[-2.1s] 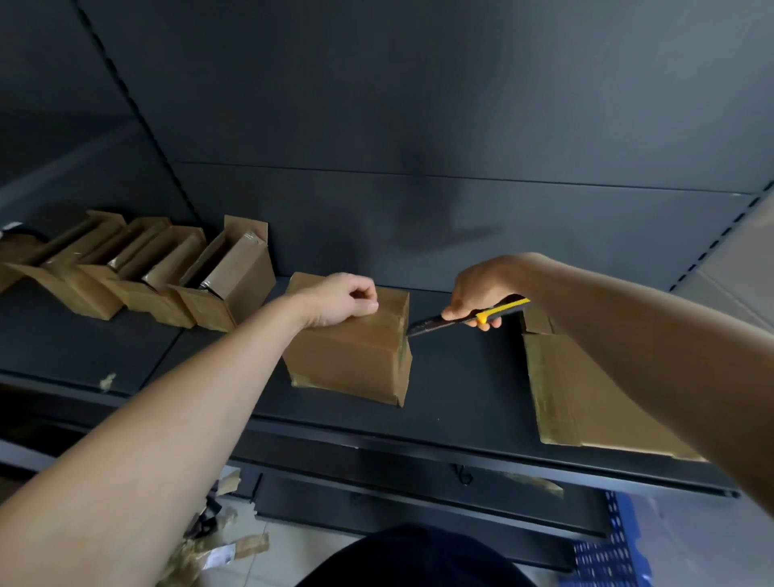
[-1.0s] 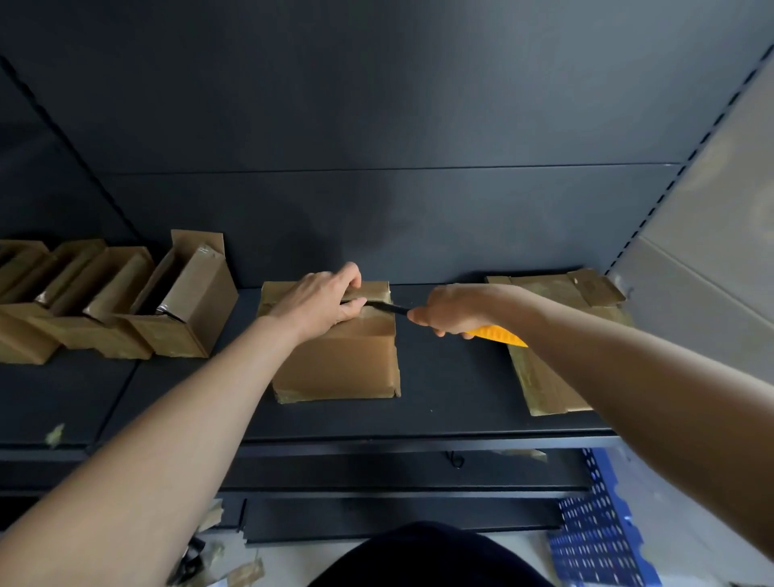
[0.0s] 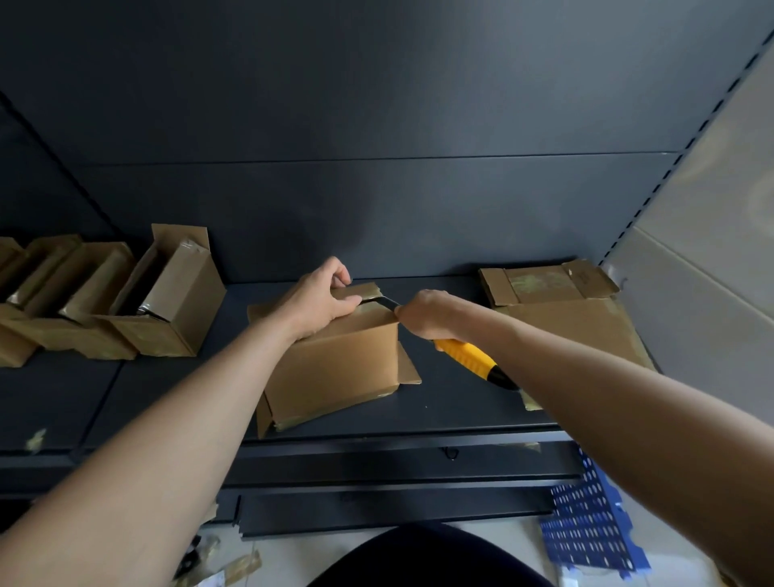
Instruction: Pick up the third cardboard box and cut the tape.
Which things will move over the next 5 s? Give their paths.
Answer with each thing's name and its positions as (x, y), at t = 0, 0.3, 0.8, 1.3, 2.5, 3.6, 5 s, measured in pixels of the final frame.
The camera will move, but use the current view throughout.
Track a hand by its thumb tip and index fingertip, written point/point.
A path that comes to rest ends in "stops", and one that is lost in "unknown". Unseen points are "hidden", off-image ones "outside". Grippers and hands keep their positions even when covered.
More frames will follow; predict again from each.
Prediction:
brown cardboard box: (333, 357) (335, 360) (339, 361) (345, 361) (349, 311) (363, 319) (379, 318)
yellow and black utility knife: (455, 347) (460, 339) (500, 313) (474, 352) (434, 318) (488, 310) (470, 316)
left hand: (360, 296)/(348, 283) (359, 298)/(340, 284) (365, 305)/(342, 288) (378, 308)/(374, 282) (323, 276)/(318, 269) (380, 331)/(380, 292) (373, 319)/(375, 311)
right hand: (406, 306)/(414, 321) (405, 305)/(423, 323) (453, 284)/(460, 291) (428, 325)/(446, 325) (360, 282)/(390, 278) (458, 293)/(464, 317) (433, 311)/(455, 321)

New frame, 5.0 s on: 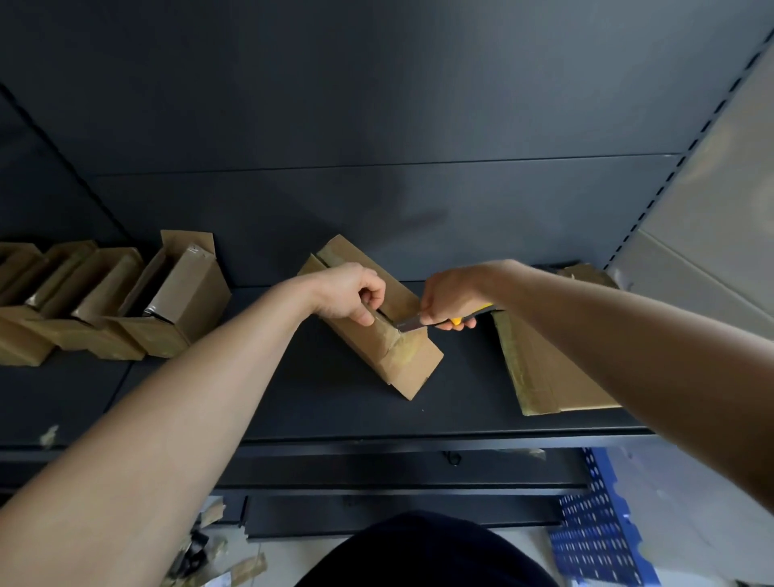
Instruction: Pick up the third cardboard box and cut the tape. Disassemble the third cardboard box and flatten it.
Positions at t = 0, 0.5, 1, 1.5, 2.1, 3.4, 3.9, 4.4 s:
brown cardboard box: (373, 321) (360, 309) (346, 289) (338, 293) (354, 311) (343, 315) (305, 277) (305, 258)
yellow and black utility knife: (461, 320) (468, 330) (501, 324) (495, 335) (429, 290) (434, 359) stops
left hand: (367, 323)/(368, 314) (365, 305)/(363, 299) (361, 283)/(355, 279) (348, 286)/(353, 260) (354, 273)/(366, 258) (313, 292)/(246, 250) (263, 248)/(208, 239) (238, 219)/(218, 219)
right hand: (426, 314)/(448, 324) (435, 309)/(450, 330) (449, 281)/(460, 311) (434, 303)/(435, 320) (426, 289)/(438, 294) (357, 229)/(370, 259) (318, 194)/(354, 213) (350, 247)/(362, 231)

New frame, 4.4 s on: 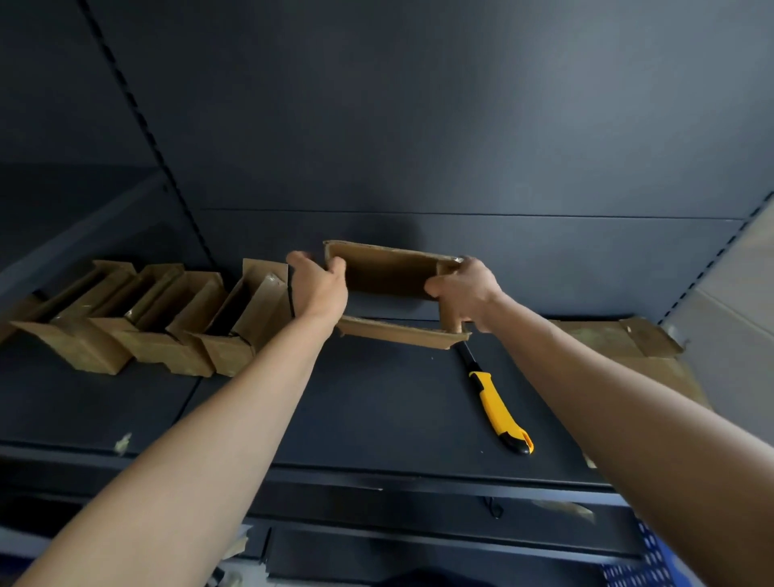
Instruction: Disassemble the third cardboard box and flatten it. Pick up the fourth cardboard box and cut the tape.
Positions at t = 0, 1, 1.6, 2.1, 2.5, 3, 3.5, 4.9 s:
brown cardboard box: (391, 294) (541, 361) (608, 392) (577, 389) stops
yellow and black utility knife: (491, 398) (491, 398) (491, 398) (491, 398) (491, 398) (491, 398) hidden (490, 377)
brown cardboard box: (246, 320) (246, 320) (246, 320) (246, 320) (251, 308) (259, 318) (335, 322) (378, 376)
left hand: (333, 255)/(312, 254) (483, 328)/(469, 314) (520, 358)/(493, 343) (431, 326)/(434, 316) (271, 319)/(264, 295) (238, 334)/(239, 307) (283, 319)/(282, 319) (386, 379)/(370, 327)
right hand: (430, 286)/(438, 272) (580, 323)/(587, 329) (655, 369)/(652, 357) (472, 327)/(470, 315) (380, 325)/(382, 312) (360, 349)/(365, 338) (385, 343)/(400, 332) (456, 341)/(455, 335)

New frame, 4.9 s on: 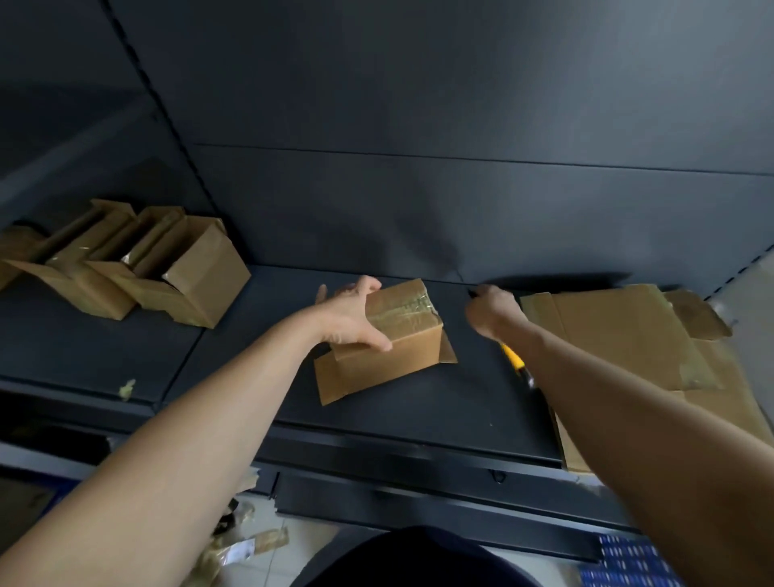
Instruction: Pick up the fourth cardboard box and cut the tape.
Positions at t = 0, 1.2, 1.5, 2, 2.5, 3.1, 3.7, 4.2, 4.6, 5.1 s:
yellow and black utility knife: (508, 349) (465, 248) (479, 233) (512, 253) (583, 249) (459, 339) (483, 320) (499, 317) (529, 269) (481, 257)
brown cardboard box: (387, 338) (394, 343) (393, 339) (395, 340) (390, 339) (389, 341) (411, 346) (427, 341) (422, 341) (422, 346)
left hand: (393, 344)/(380, 287) (380, 352)/(378, 293) (381, 350)/(379, 290) (384, 349)/(383, 290) (371, 349)/(384, 292) (350, 296)/(321, 279) (421, 351)/(396, 288) (404, 375)/(395, 302) (382, 367)/(385, 296) (378, 371)/(386, 301)
right hand: (473, 307)/(472, 301) (392, 294)/(415, 301) (410, 290)/(432, 286) (439, 296)/(453, 295) (486, 290)/(517, 287) (424, 290)/(419, 328) (443, 271)/(443, 283) (454, 271)/(455, 288) (414, 308)/(441, 315) (410, 301)/(431, 308)

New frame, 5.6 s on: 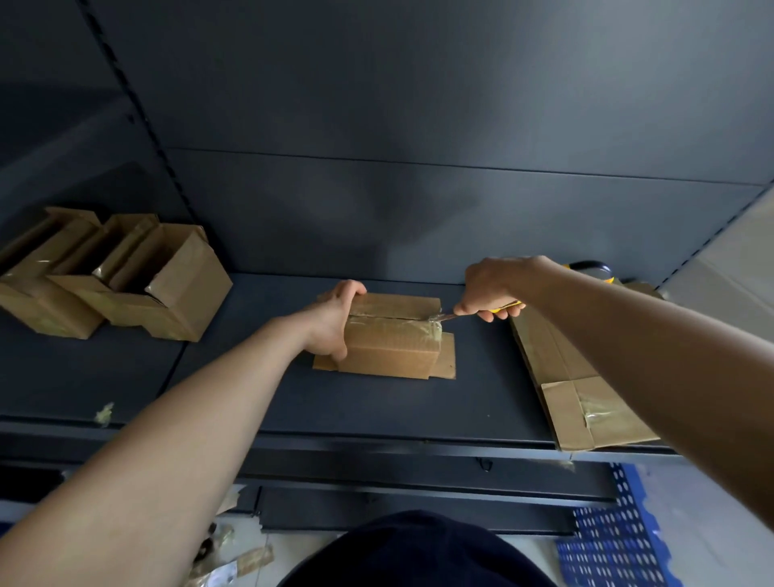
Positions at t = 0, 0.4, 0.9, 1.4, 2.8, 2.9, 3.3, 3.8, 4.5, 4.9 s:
yellow and black utility knife: (513, 304) (522, 302) (456, 323) (437, 329) (460, 318) (457, 317) (474, 285) (480, 322) (491, 357) (487, 365)
brown cardboard box: (387, 336) (386, 336) (365, 328) (362, 333) (361, 346) (360, 347) (361, 349) (363, 340) (361, 331) (361, 332)
left hand: (343, 356)/(366, 293) (333, 348)/(364, 290) (344, 326)/(361, 278) (377, 337)/(373, 303) (373, 338)/(374, 335) (370, 338)/(373, 335) (369, 339)/(370, 337) (372, 325)/(374, 327) (378, 312)/(376, 314) (376, 311)/(376, 301)
right hand: (461, 309)/(490, 319) (470, 304)/(496, 316) (412, 273)/(415, 294) (403, 280)/(406, 305) (413, 316)/(427, 328) (408, 318)/(423, 329) (405, 319)/(424, 325) (435, 313)/(451, 327) (442, 314)/(439, 324) (442, 320)/(434, 334)

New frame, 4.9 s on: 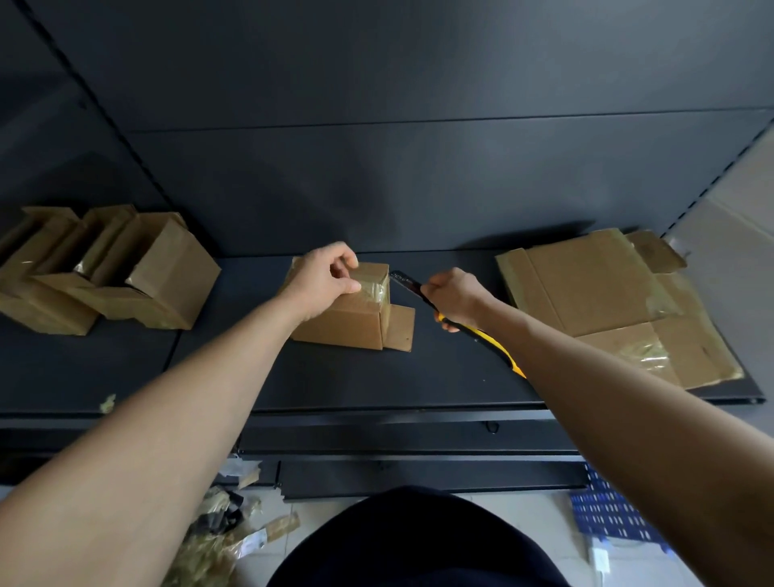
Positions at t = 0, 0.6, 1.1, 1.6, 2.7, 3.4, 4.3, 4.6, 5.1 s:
yellow and black utility knife: (472, 329) (456, 315) (438, 321) (441, 322) (456, 348) (449, 341) (449, 341) (449, 341) hidden
brown cardboard box: (346, 306) (345, 314) (343, 315) (343, 316) (337, 307) (336, 314) (334, 314) (332, 315) (337, 321)
left hand: (360, 283)/(358, 274) (349, 288)/(364, 265) (343, 284)/(362, 267) (341, 281)/(361, 268) (360, 314)/(355, 279) (354, 325)/(359, 292) (326, 271)/(316, 263) (321, 278)/(288, 296) (309, 272)/(302, 282)
right hand: (430, 288)/(423, 303) (426, 291)/(428, 309) (414, 296)/(418, 315) (418, 301)/(422, 319) (431, 309)/(442, 319) (365, 291)/(356, 280) (367, 292)/(366, 283) (328, 297)/(353, 276) (318, 287)/(323, 245)

